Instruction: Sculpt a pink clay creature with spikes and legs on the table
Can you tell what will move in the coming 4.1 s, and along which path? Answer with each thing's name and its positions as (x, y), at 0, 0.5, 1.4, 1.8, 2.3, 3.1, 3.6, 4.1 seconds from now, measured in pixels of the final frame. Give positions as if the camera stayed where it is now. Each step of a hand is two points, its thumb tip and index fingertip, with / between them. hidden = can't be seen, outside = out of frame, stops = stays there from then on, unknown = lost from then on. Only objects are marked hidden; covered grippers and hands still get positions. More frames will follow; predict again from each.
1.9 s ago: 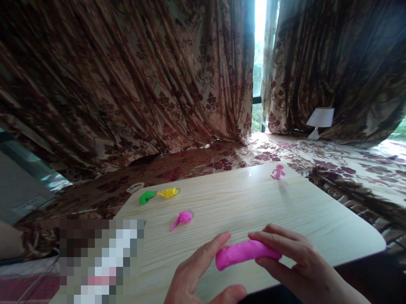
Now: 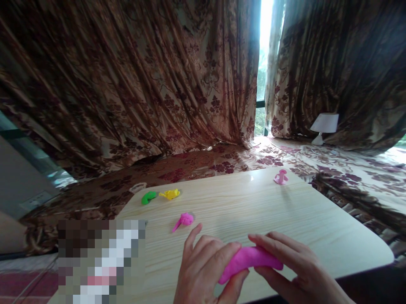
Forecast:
long pink clay body: (250, 258) (250, 256) (251, 253) (253, 252) (251, 254) (249, 254) (247, 247) (243, 238)
left hand: (238, 268)/(242, 250) (240, 269)/(241, 240) (235, 269)/(238, 243) (227, 265)/(237, 246) (230, 267)/(239, 246) (232, 267)/(239, 244) (236, 262)/(236, 237) (228, 255)/(230, 235)
right hand: (264, 265)/(253, 236) (270, 262)/(257, 242) (263, 262)/(250, 236) (265, 261)/(252, 243) (256, 263)/(246, 245) (255, 262)/(244, 243) (261, 257)/(250, 236) (265, 253)/(259, 232)

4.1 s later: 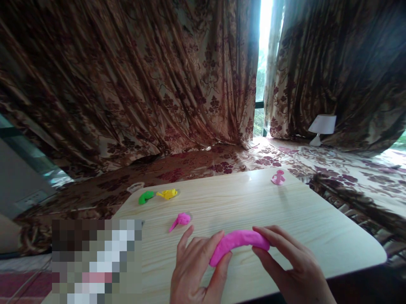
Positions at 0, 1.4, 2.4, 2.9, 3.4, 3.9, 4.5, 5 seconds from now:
long pink clay body: (239, 238) (237, 222) stops
pink clay lump: (183, 220) (197, 237) (189, 241) (194, 227) stops
small pink clay spike: hidden hidden (253, 253) (235, 263) (229, 278) hidden hidden hidden
left hand: (223, 255)/(226, 235) (196, 235)/(196, 230) (197, 243)/(196, 227) (209, 256)/(217, 243) (232, 259)/(236, 238) (204, 258)/(224, 238) (200, 245)/(227, 231) unknown

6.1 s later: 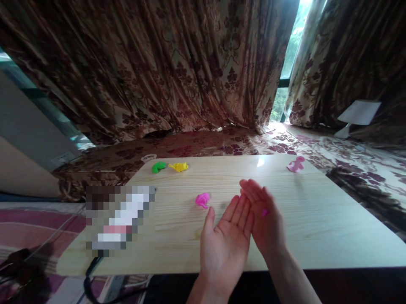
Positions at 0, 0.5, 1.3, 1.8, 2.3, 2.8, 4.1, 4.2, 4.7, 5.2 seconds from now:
long pink clay body: (251, 200) (251, 200) (251, 200) (251, 200) (251, 200) (255, 194) (269, 199) (267, 199) (263, 195) (253, 202)
small pink clay spike: (265, 212) (256, 212) (253, 215) (252, 216) (278, 215) (278, 209) (276, 206) (275, 206) (271, 201) (256, 209)
left hand: (218, 207)/(237, 197) (260, 218)/(261, 209) (248, 225)/(258, 216) (253, 218)/(253, 216) (256, 205)/(260, 203) (257, 199)/(258, 188) (265, 199)/(270, 194) (263, 198)/(267, 193) (260, 196)/(264, 192) (252, 197)/(254, 204)
right hand: (267, 192)/(253, 187) (259, 188)/(243, 181) (258, 189)/(249, 177) (265, 215)/(263, 204) (275, 223)/(272, 216) (276, 216)/(274, 211) (272, 210)/(269, 204) (270, 212)/(268, 204) (270, 212)/(268, 205) (279, 213)/(275, 212)

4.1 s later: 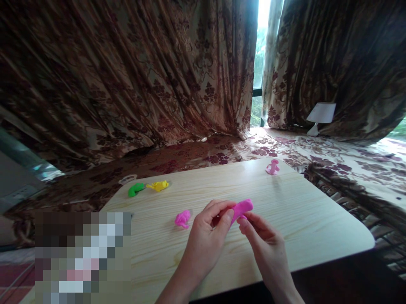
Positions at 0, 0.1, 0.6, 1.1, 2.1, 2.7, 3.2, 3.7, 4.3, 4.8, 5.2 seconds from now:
long pink clay body: (238, 211) (237, 210) (234, 207) (232, 214) (226, 213) stops
pink clay lump: (183, 220) (183, 220) (183, 220) (183, 220) (182, 232) (188, 251) (176, 231) (172, 232) stops
small pink clay spike: (242, 218) (242, 217) (239, 213) (233, 221) stops
left hand: (233, 211)/(239, 205) (232, 210)/(237, 204) (230, 208)/(236, 203) (229, 209)/(232, 215) (183, 236)/(183, 216) (188, 255)/(187, 235) (178, 232)/(180, 218) (196, 256)/(209, 269) (201, 257)/(208, 269) (184, 257)/(215, 249) (153, 244)/(198, 226)
right hand: (242, 221)/(241, 215) (241, 223)/(241, 215) (242, 223)/(241, 215) (254, 222)/(252, 220) (204, 258)/(198, 242) (196, 260)/(190, 266) (220, 247)/(214, 243) (205, 263)/(194, 258) (211, 268)/(199, 265) (204, 256)/(198, 226) (181, 272)/(178, 234)

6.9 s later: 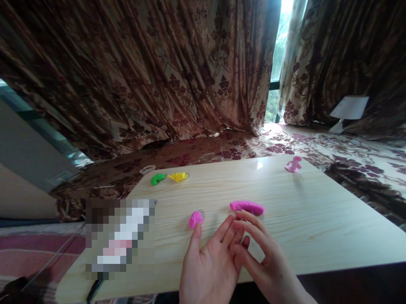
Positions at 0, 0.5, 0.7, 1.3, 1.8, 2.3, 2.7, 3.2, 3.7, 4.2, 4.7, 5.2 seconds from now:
long pink clay body: (247, 207) (247, 207) (247, 207) (247, 207) (247, 207) (247, 207) (247, 207) (247, 207) (248, 206) (248, 197) (252, 204) (255, 205)
small pink clay spike: (252, 214) (252, 214) (252, 214) (252, 214) (252, 214) (252, 214) (252, 214) (252, 214) (253, 213) (257, 201) (264, 202) (267, 202)
small pink clay spike: hidden (246, 234) (248, 241) (235, 237) (238, 233) (242, 229) (245, 225) (245, 233) (254, 231) (271, 216) (266, 210) (266, 209)
left hand: (210, 222)/(235, 213) (227, 229)/(245, 222) (247, 241)/(251, 235) (233, 231)/(241, 220) (219, 225)/(247, 220) (217, 225)/(250, 221) (225, 225)/(253, 225) (230, 227)/(231, 221) (242, 205)/(247, 197) (251, 203)/(251, 198) (262, 211)/(252, 203) (258, 208)/(255, 206)
right hand: (244, 247)/(237, 226) (252, 240)/(249, 235) (253, 245)/(253, 243) (249, 248)/(237, 235) (239, 253)/(228, 229) (233, 261)/(223, 232) (248, 242)/(238, 219) (262, 235)/(253, 227) (258, 235)/(253, 235) (275, 222)/(272, 215) (272, 214)/(269, 210) (272, 213)/(268, 206)

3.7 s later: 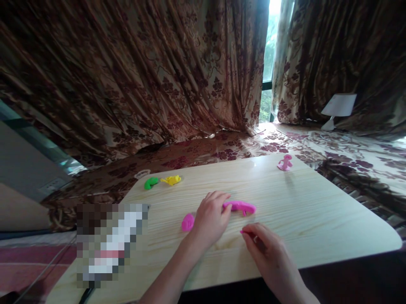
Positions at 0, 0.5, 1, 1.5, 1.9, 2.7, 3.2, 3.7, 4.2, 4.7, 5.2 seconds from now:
long pink clay body: (239, 206) (241, 196) (244, 203) (246, 205) (248, 206) (248, 208) (250, 210) (241, 205) (235, 204) stops
pink clay lump: (188, 222) (188, 222) (188, 222) (188, 222) (188, 222) (188, 222) (188, 222) (188, 222) (188, 222) (188, 222) (209, 236)
small pink clay spike: (244, 213) (249, 200) (254, 201) (256, 202) (258, 205) (259, 207) (261, 211) (252, 206) (241, 210) stops
small pink clay spike: (244, 231) (259, 215) (252, 210) (252, 209) (253, 210) (253, 213) (255, 214) (246, 213) (234, 211) stops
left hand: (231, 206)/(237, 197) (240, 203)/(240, 198) (249, 211)/(240, 203) (245, 208)/(243, 206) (247, 210)/(245, 207) (246, 211)/(246, 208) (249, 214)/(248, 211) (239, 206)/(241, 203) (232, 202)/(237, 205) (194, 198)/(202, 196) (206, 257)/(210, 233)
right hand: (247, 235)/(242, 235) (262, 221)/(260, 215) (257, 213)/(255, 210) (256, 212)/(255, 206) (257, 213)/(252, 209) (254, 215)/(250, 211) (256, 214)/(251, 212) (254, 221)/(252, 213) (262, 224)/(259, 219) (261, 227)/(257, 222) (215, 252)/(210, 238)

